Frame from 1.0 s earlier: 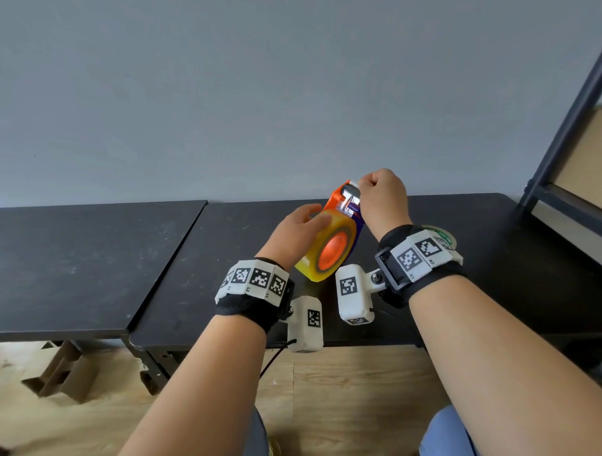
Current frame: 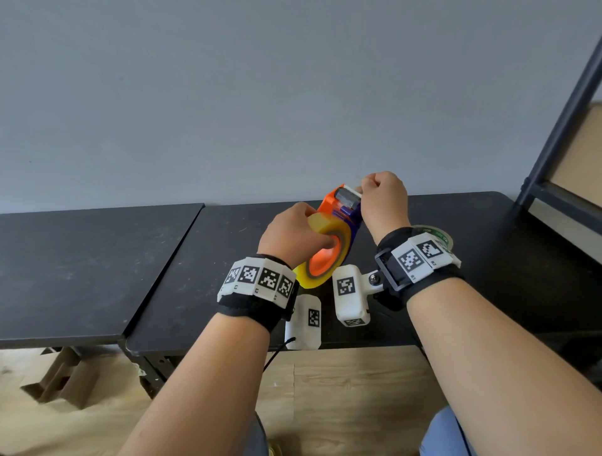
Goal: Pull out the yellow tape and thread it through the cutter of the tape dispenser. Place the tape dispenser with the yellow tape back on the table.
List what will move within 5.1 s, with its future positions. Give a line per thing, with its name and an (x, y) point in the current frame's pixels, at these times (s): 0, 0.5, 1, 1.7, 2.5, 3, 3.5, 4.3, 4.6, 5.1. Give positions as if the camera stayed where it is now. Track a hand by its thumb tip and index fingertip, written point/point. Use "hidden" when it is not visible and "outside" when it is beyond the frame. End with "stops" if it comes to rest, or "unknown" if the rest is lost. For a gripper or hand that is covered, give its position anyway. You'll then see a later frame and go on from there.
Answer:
orange and purple tape dispenser with yellow tape: (331, 236) (323, 239) (319, 238) (319, 241) (320, 228) (317, 232) stops
left hand: (334, 239)/(318, 213) (327, 243)/(314, 216) (320, 248)/(314, 215) (322, 222)/(337, 191) (295, 175)/(297, 176) (300, 172)/(298, 179) (296, 191)/(297, 178) (284, 195)/(280, 185) (292, 190)/(286, 167) (291, 189)/(291, 188)
right hand: (371, 177)/(364, 181) (355, 204)/(346, 195) (342, 222)/(334, 218) (352, 249)/(332, 244) (319, 223)/(314, 226) (311, 217)/(311, 225) (310, 210)/(311, 224) stops

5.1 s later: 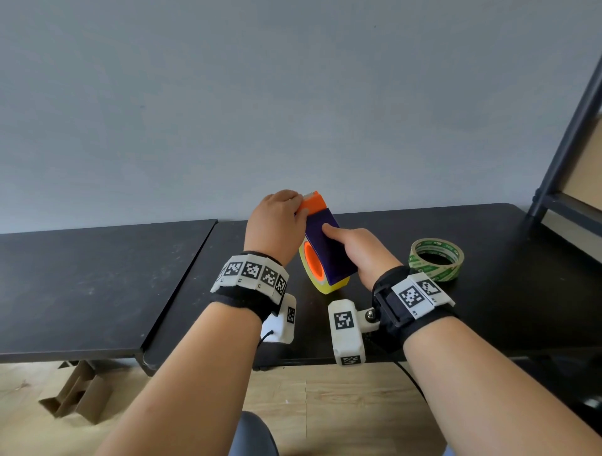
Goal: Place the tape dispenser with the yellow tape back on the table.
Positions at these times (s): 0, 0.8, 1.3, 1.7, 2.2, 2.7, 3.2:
orange and purple tape dispenser with yellow tape: (324, 244) (320, 241) (318, 228) (320, 239) (321, 243) (343, 245) (343, 245)
left hand: (301, 206)/(301, 205) (301, 210)/(298, 193) (292, 217)/(297, 216) (293, 247)/(299, 249) (277, 254)/(287, 251) (318, 250)/(327, 234) (324, 251)/(335, 236)
right hand: (319, 224)/(322, 241) (318, 238)/(321, 243) (326, 239)/(326, 232) (332, 250)/(330, 242) (330, 253)/(332, 241) (399, 244)/(399, 231) (401, 252)/(395, 246)

